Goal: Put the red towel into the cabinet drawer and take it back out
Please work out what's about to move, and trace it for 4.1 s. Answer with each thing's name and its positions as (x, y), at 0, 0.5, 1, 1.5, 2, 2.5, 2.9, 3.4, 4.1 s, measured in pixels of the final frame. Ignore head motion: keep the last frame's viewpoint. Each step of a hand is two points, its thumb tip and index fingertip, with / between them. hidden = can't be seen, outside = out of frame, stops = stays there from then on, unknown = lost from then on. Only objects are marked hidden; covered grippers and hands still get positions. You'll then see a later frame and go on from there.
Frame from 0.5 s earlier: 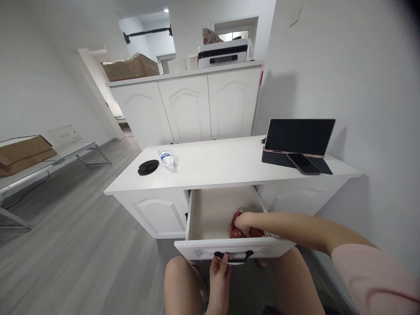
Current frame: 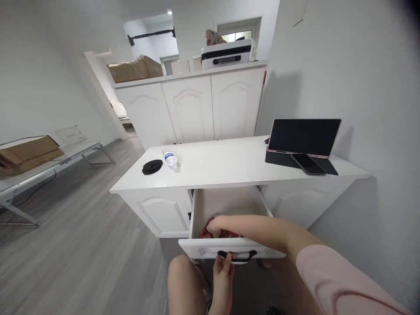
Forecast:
red towel with white lettering: (211, 229) (234, 205) (255, 220) (258, 221) (261, 223) (264, 225) (268, 239) (249, 236) (220, 231)
white drawer with black handle: (235, 246) (237, 241) (236, 230) (238, 230) stops
left hand: (229, 254)/(227, 258) (228, 242)/(226, 247) (227, 234)/(225, 239) unknown
right hand: (207, 242)/(209, 239) (244, 202)/(227, 197) (262, 236)/(249, 222) unknown

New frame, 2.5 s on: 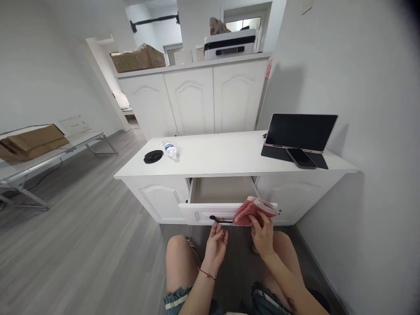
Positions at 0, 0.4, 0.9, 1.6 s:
red towel with white lettering: (253, 211) (257, 224) (239, 220) (213, 215)
left hand: (222, 231)/(216, 222) (221, 231)/(216, 223) (215, 233)/(214, 224) (198, 244)/(197, 237)
right hand: (253, 223)/(246, 215) (247, 226)/(255, 223) unknown

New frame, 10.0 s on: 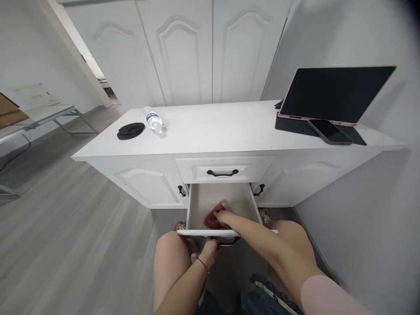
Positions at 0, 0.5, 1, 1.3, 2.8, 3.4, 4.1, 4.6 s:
red towel with white lettering: (211, 206) (201, 215) (225, 196) (234, 198) hidden (250, 204) (247, 216) (208, 219)
white drawer with black handle: (222, 233) (222, 231) (222, 222) (222, 214) (224, 204) stops
left hand: (222, 240)/(218, 233) (222, 238)/(218, 230) (221, 227)/(217, 225) (221, 219)/(218, 218) (218, 213)/(223, 208) (217, 214)/(218, 214) (221, 218)/(217, 218) (201, 222)/(198, 222)

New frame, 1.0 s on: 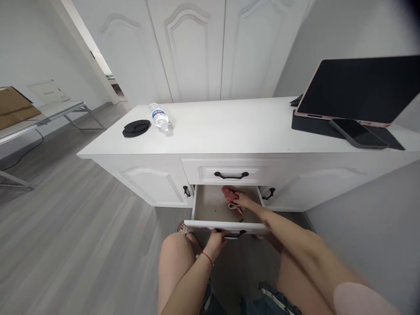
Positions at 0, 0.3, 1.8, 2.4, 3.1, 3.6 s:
red towel with white lettering: (232, 199) (242, 202) hidden (259, 209) (255, 221) (213, 222)
white drawer with black handle: (228, 226) (228, 218) (231, 207) stops
left hand: (226, 231)/(223, 228) (227, 222)/(224, 221) (224, 217)/(229, 211) (223, 217)/(224, 218) (227, 222)/(223, 221) (206, 225)/(203, 225)
right hand: (234, 201)/(232, 196) (248, 200)/(241, 201) unknown

